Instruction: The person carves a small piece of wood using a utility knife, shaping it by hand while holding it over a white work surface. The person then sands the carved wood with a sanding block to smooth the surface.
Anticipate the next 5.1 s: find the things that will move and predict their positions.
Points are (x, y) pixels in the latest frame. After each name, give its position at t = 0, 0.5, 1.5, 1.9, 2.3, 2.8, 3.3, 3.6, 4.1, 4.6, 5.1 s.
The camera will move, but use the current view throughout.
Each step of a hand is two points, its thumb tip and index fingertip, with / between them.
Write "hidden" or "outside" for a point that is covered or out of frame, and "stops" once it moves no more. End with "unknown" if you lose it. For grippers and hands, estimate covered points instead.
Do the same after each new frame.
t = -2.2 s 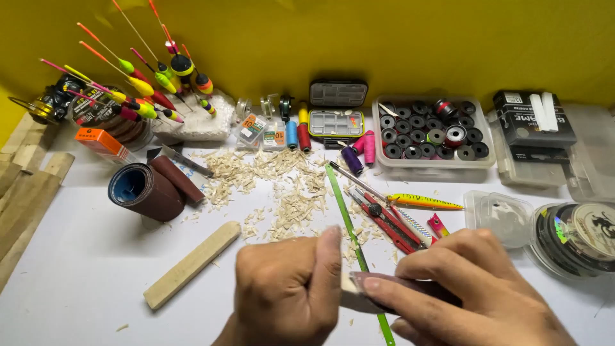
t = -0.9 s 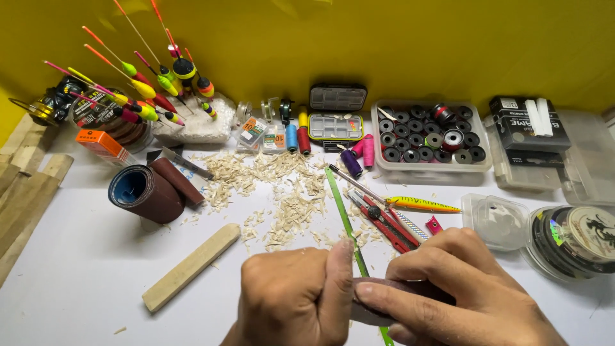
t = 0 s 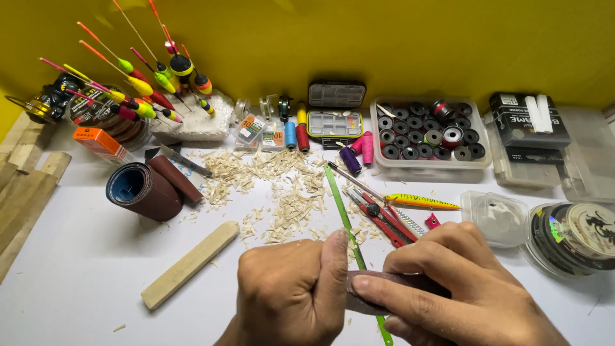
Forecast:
small carved wood piece: (356, 302) (352, 298) (345, 289) (343, 281) (364, 307) (348, 286) (336, 276) (329, 273) (330, 277) (344, 289) (357, 304)
folded brown sandpaper piece: (404, 284) (401, 280) (394, 273) (415, 279) (408, 281) (419, 280) (420, 281) (413, 279) (406, 280) (398, 277) (404, 279)
left hand: (340, 240)/(321, 292) (336, 236)/(319, 291) (326, 229)/(310, 287) (319, 225)/(302, 285) (347, 243)/(328, 296) (328, 229)/(310, 289) (314, 221)/(294, 282) (299, 217)/(282, 281) (310, 223)/(293, 285) (326, 229)/(308, 287) (341, 238)/(320, 294)
right hand: (382, 309)/(359, 278) (388, 308)/(360, 271) (387, 306)/(355, 268) (403, 308)/(375, 269) (388, 310)/(365, 281) (403, 313)/(376, 274) (405, 313)/(378, 278) (396, 310)/(372, 274) (389, 315)/(364, 273) (386, 310)/(359, 270) (388, 313)/(365, 276)

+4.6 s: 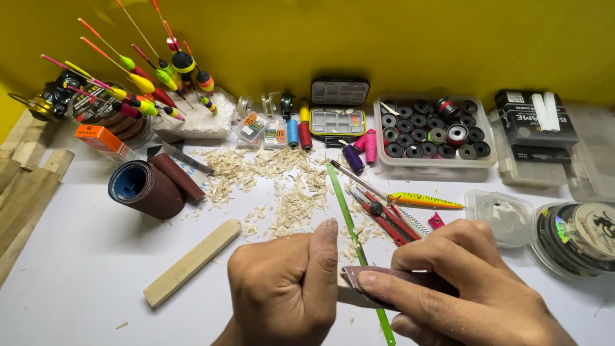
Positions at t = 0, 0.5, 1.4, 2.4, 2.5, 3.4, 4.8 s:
small carved wood piece: (346, 291) (360, 306) (362, 305) (371, 310) (356, 295) (337, 265) (334, 198)
folded brown sandpaper piece: (402, 279) (407, 281) (411, 285) (421, 288) (417, 286) (429, 217) (381, 208)
left hand: (328, 229)/(310, 289) (343, 240)/(322, 296) (348, 240)/(325, 295) (353, 243)/(331, 300) (340, 236)/(316, 295) (313, 243)/(290, 270) (353, 222)/(349, 204)
right hand: (389, 312)/(361, 271) (391, 315)/(367, 277) (395, 317)/(370, 284) (401, 322)/(379, 286) (410, 329)/(381, 285) (411, 240)/(387, 219) (362, 216)/(362, 218)

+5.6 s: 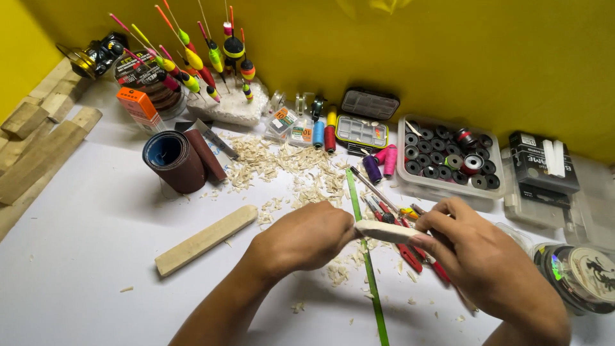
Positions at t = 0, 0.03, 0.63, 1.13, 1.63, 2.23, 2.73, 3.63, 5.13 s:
small carved wood piece: (388, 232) (391, 232) (386, 231) (386, 221) (385, 214) (382, 231) (390, 250) (385, 238) (375, 214)
folded brown sandpaper piece: (430, 223) (432, 223) (424, 218) (427, 233) (440, 188) (415, 202) (445, 194) (419, 202) (453, 235)
left hand: (364, 236)/(337, 244) (359, 227)/(330, 244) (312, 225)/(324, 231) (384, 228)/(373, 225) (398, 227)/(404, 198) (394, 236)/(390, 232) (408, 278)/(412, 255) (396, 253)/(387, 230) (388, 219)/(359, 243)
right hand: (413, 241)/(417, 243) (419, 240)/(422, 242) (409, 237)/(415, 235) (409, 237)/(413, 249) (425, 212)/(410, 199) (406, 218)/(402, 237) (449, 217)/(421, 224) (416, 223)/(403, 233) (436, 239)/(435, 203)

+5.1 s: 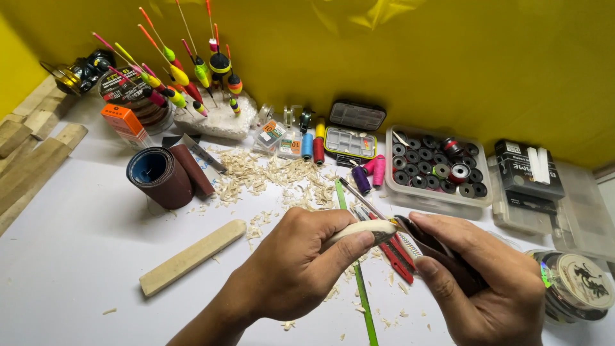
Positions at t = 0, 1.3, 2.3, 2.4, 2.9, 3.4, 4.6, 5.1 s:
small carved wood piece: (359, 232) (359, 208) (363, 213) (367, 216) (368, 220) (364, 219) (359, 219) (356, 218)
folded brown sandpaper piece: (437, 252) (374, 232) (365, 237) (386, 238) (387, 240) (381, 240) (377, 234) (373, 235)
left hand: (371, 237)/(344, 262) (355, 219)/(343, 243) (352, 224)/(344, 248) (354, 226)/(346, 247) (354, 228)/(341, 254) (351, 224)/(340, 253) (348, 222)/(333, 255) (341, 218)/(327, 258)
right hand: (421, 256)/(419, 219) (381, 245)/(389, 202) (372, 254)/(373, 214) (395, 238)/(401, 200) (397, 240)/(401, 200) (389, 242)/(392, 201) (383, 243)/(384, 206) (381, 248)/(378, 214)

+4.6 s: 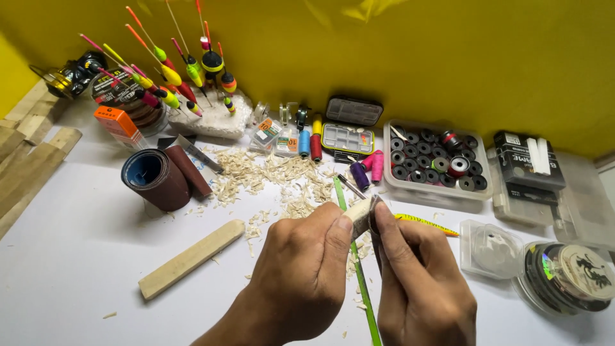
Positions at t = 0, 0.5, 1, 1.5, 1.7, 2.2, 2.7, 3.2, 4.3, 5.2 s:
folded brown sandpaper piece: (375, 231) (371, 232) (377, 233) (373, 234) (369, 245) (362, 246) (361, 248) (357, 251) (374, 248) (363, 262)
right hand: (381, 240)/(381, 203) (380, 245)/(375, 211) (387, 240)/(380, 207) (382, 242)/(378, 206) (374, 251)/(367, 216) (371, 257)/(361, 222) (373, 259)/(363, 224) (367, 262)/(355, 229) (377, 249)/(371, 212) (372, 257)/(361, 233)

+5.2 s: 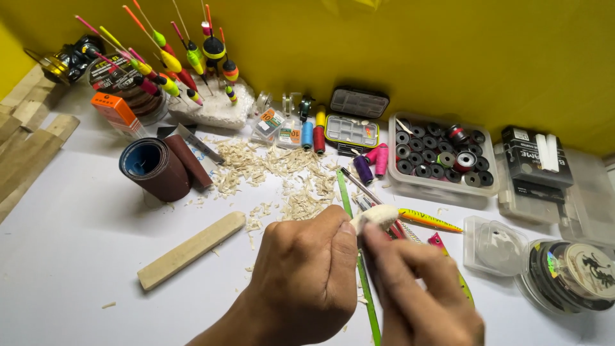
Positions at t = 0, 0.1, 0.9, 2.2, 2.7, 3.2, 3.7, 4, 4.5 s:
small carved wood piece: (369, 219) (361, 223) (367, 212) (350, 244) (337, 249) (329, 238) (328, 238) (337, 242) (336, 244)
folded brown sandpaper piece: (369, 259) (380, 238) (363, 242) (365, 253) (363, 265) (358, 262) (345, 254) (339, 267) (336, 271)
left hand: (346, 225)/(334, 253) (346, 222)/(334, 253) (344, 220)/(332, 250) (337, 252)/(348, 245) (338, 251)/(326, 262) (322, 239)/(334, 232) (325, 244)/(346, 238) (327, 241)/(343, 253) (326, 238)/(319, 266)
right hand: (378, 255)/(367, 228) (382, 249)/(379, 216) (373, 250)/(370, 218) (344, 244)/(349, 234) (362, 235)/(350, 245) (373, 234)/(344, 220) (338, 252)/(333, 232) (340, 251)/(332, 238) (340, 255)/(352, 283)

